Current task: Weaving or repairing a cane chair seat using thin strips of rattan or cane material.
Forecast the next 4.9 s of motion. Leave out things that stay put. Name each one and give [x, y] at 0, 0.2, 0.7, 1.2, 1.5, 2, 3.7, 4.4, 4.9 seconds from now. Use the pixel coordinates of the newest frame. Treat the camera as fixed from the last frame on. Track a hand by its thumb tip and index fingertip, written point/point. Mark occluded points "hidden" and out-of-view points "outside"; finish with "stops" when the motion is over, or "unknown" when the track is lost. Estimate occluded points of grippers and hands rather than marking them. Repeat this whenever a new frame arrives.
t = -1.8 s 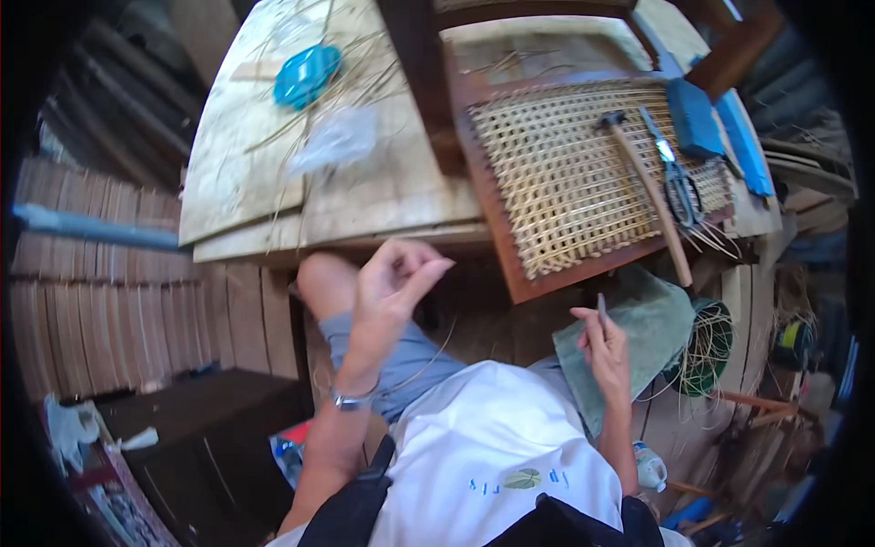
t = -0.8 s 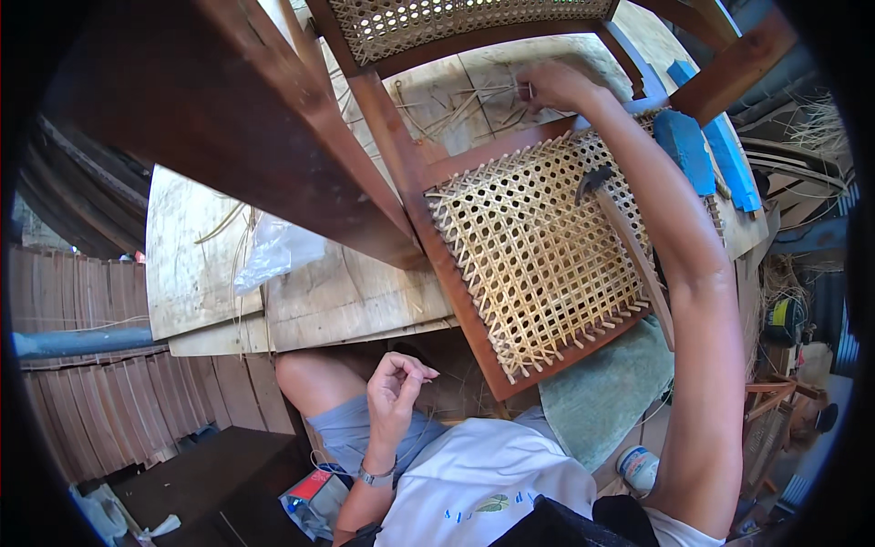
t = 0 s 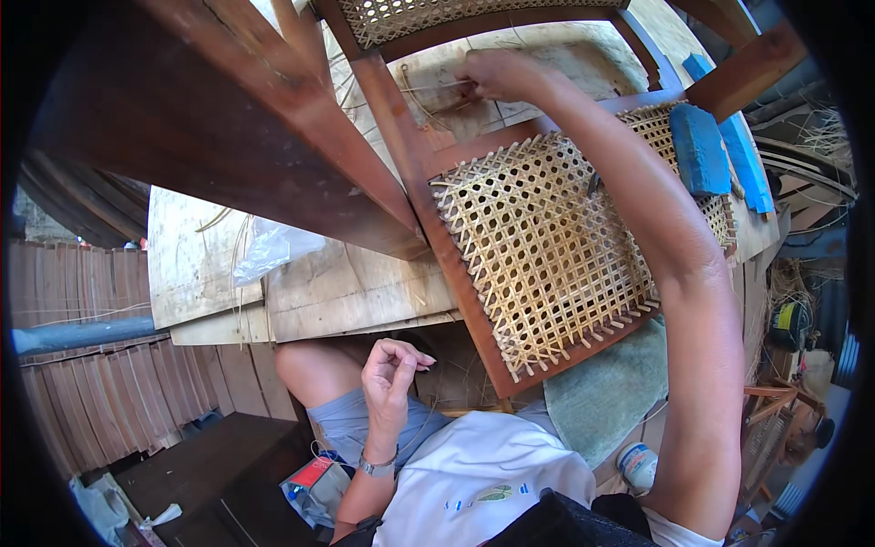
small flat steel knife: [496, 59] [482, 54] [511, 51] [520, 40] [527, 33] hidden [678, 423] [690, 427] [699, 430]
long thin cane strip: hidden hidden hidden hidden hidden hidden [543, 397] [624, 429] [610, 428]
left hand: [412, 356]/[410, 357] [406, 354]/[404, 357] [411, 353]/[410, 355] [412, 358]/[410, 359] [419, 362]/[415, 371] [407, 371]/[405, 367] [541, 403]/[555, 392] [586, 446]/[582, 446] [526, 435]/[528, 435]
right hand: [472, 91]/[466, 81] [480, 69]/[477, 59] [500, 63]/[503, 57] [483, 75]/[490, 74] [526, 61]/[540, 69] [575, 28]/[583, 45] [650, 430]/[645, 437] [641, 424]/[634, 419] [681, 413]/[678, 399]

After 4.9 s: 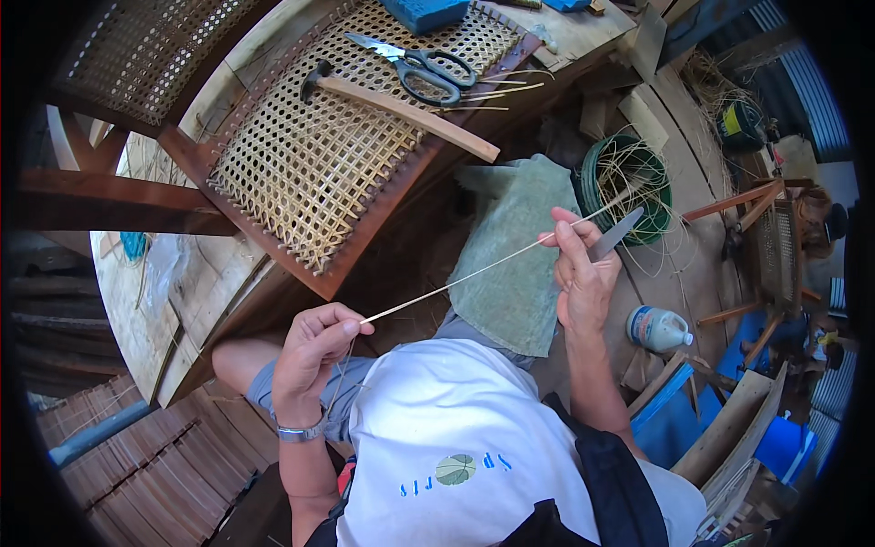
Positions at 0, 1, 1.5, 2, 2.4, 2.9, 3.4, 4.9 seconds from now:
small flat steel knife: [615, 235] [631, 224] [588, 242] [509, 318] [479, 285] [472, 304] [472, 303] [630, 247]
long thin cane strip: [458, 282] [457, 297] [392, 274] [285, 294] [279, 303] [290, 303] [290, 302] [475, 287]
left hand: [355, 325]/[367, 327] [370, 335]/[386, 342] [383, 315]/[395, 304] [256, 289]/[254, 278] [282, 302]/[280, 298] [285, 299]/[283, 296] [291, 298]/[290, 293] [349, 336]/[353, 348]
right hand: [565, 225]/[557, 214] [586, 216]/[581, 201] [546, 249]/[526, 242] [471, 345]/[458, 339] [463, 304]/[442, 305] [449, 351]/[429, 319] [449, 343]/[435, 323] [587, 233]/[581, 229]

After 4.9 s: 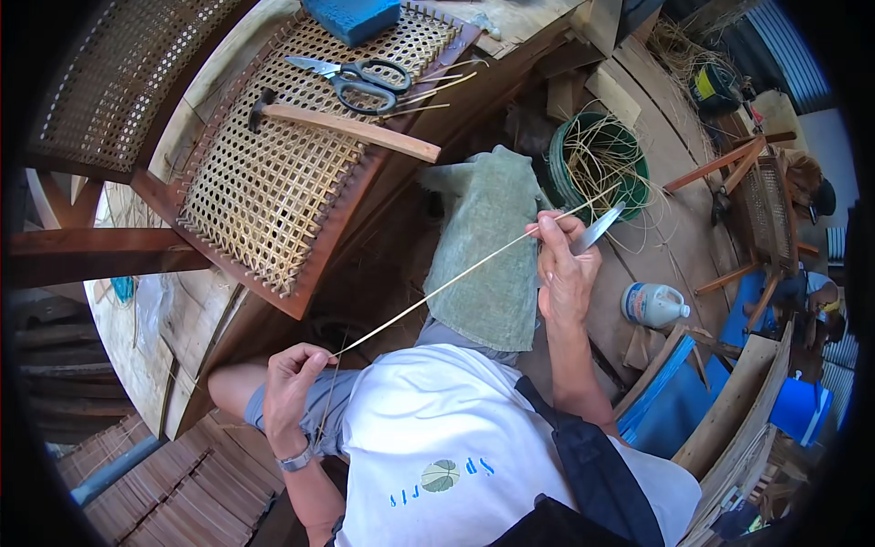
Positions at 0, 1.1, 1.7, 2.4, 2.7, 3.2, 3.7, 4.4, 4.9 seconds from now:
small flat steel knife: [597, 230] [482, 25] [508, 118] [528, 236] [508, 227] [498, 229] [499, 231] [406, 366] [445, 325]
long thin cane strip: [437, 291] [480, 238] [490, 237] [498, 192] [506, 176] [461, 236] [414, 299] [337, 329] [333, 296]
long knife with wrapped handle: hidden outside outside [483, 104] [495, 198] [496, 205] [493, 207] [402, 302] [459, 273]
left hand: [325, 353]/[331, 363] [445, 280]/[452, 291] [465, 270]/[464, 282] [477, 219]/[471, 231] [483, 201]/[473, 213] [419, 276]/[421, 289] [292, 429]/[294, 436] [374, 344]/[382, 342] [425, 325]/[422, 325]
right hand: [548, 222]/[543, 217] [501, 22]/[504, 21] outside [528, 235]/[533, 219] [511, 225]/[519, 212] [509, 225]/[523, 222] [508, 225]/[522, 222] [397, 336]/[404, 329] [455, 316]/[470, 302]

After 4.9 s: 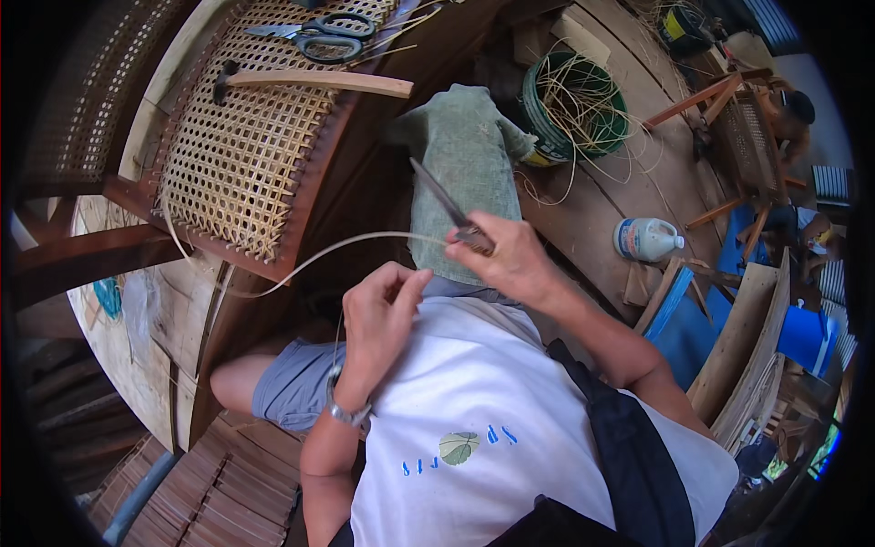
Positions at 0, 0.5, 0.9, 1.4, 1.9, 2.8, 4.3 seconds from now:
small flat steel knife: [442, 267] [475, 220] [498, 186] [494, 173] [474, 81] outside [601, 51]
long thin cane strip: [321, 254] [464, 178] [482, 127] [426, 227] [190, 425] [182, 382] [169, 381]
long knife with wrapped handle: [451, 208] [638, 69] [493, 149] [495, 143] [534, 25] hidden outside
small white rag: hidden hidden hidden hidden outside hidden [525, 37]
left hand: [422, 268]/[419, 270] [416, 224]/[416, 226] [469, 143]/[470, 159] [364, 312]/[366, 319] [209, 435]/[210, 422] [228, 397]/[229, 389] [193, 382]/[195, 380]
right hand: [451, 256]/[465, 241] [616, 97]/[619, 98] [513, 175]/[520, 161] [504, 170]/[521, 171] [519, 46]/[531, 69] outside [527, 38]/[521, 40]

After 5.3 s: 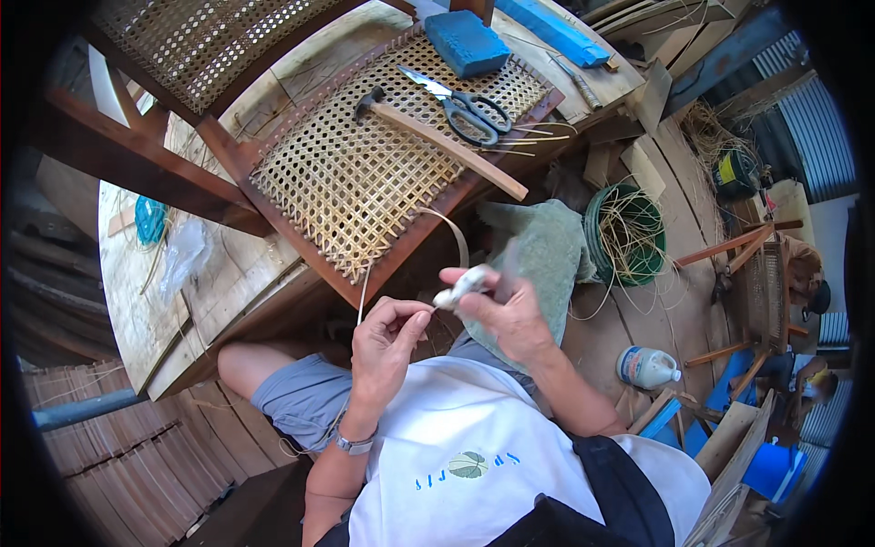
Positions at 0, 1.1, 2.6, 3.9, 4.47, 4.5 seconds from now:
small flat steel knife: [509, 269] hidden [385, 334] hidden hidden hidden
long thin cane strip: [369, 273] [341, 376] [294, 359] [345, 319] [323, 355] [320, 358]
dark-handled scissors: [455, 104] [455, 104] [455, 104] [482, 130] [365, 371] [365, 374]
left hand: [428, 319]/[429, 314] [257, 377]/[260, 368] [330, 362]/[334, 357] [343, 343]/[352, 332] [323, 374]/[330, 368] [320, 375]/[327, 370]
right hand: [451, 308]/[441, 281] [599, 80]/[602, 77] [371, 357]/[370, 354] [502, 170]/[506, 160] [396, 409]/[417, 365] [393, 408]/[416, 366]

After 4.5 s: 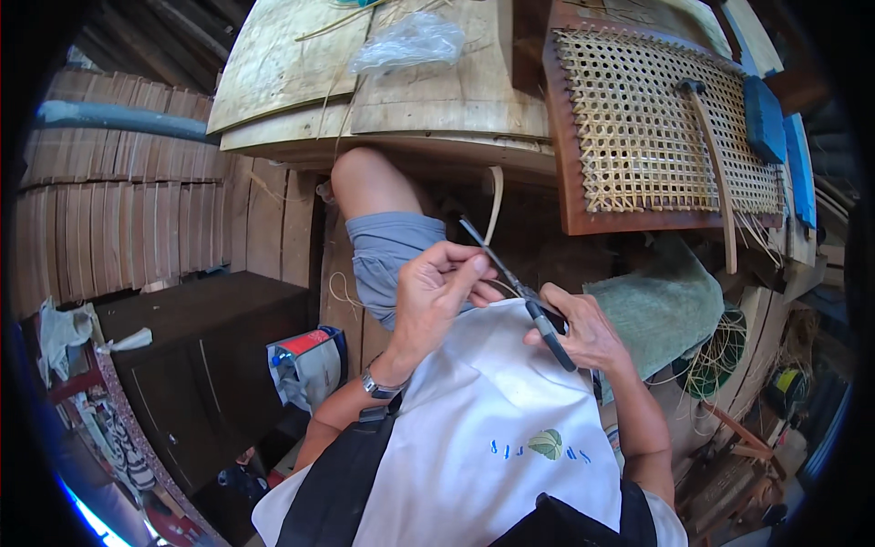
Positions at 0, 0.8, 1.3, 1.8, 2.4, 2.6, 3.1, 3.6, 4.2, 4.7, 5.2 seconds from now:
small flat steel knife: hidden hidden [637, 199] [703, 305] [679, 304] [659, 268] [556, 139] [622, 115] [769, 119] [715, 111] [623, 110]
long thin cane strip: [487, 243] [463, 204] [443, 174] [599, 235] [562, 193] [544, 177] [527, 150] outside outside [323, 134] [344, 155]
dark-handled scissors: [524, 294] [755, 127] [737, 123] stops
blue rectangular block: [764, 119] [764, 119] [764, 119] [764, 119] [764, 119] [764, 119] [764, 119] [764, 119] [760, 113] [618, 82] [616, 93]
left hand: [477, 260]/[482, 259] [386, 61]/[408, 45] [565, 219]/[565, 218] [522, 180]/[506, 181] [423, 105]/[407, 108] [355, 99]/[343, 94] [514, 153]/[511, 156] outside [405, 45]/[404, 43] [430, 121]/[428, 115] [454, 167]/[453, 161]
right hand: [518, 343]/[554, 317] [745, 135]/[762, 143] [661, 210]/[657, 182] [677, 307]/[679, 315] [674, 299]/[675, 305] [664, 274]/[665, 276] [546, 156]/[564, 160] [622, 131]/[623, 141] [752, 119]/[782, 118] [609, 109]/[648, 97] [650, 110]/[617, 68]

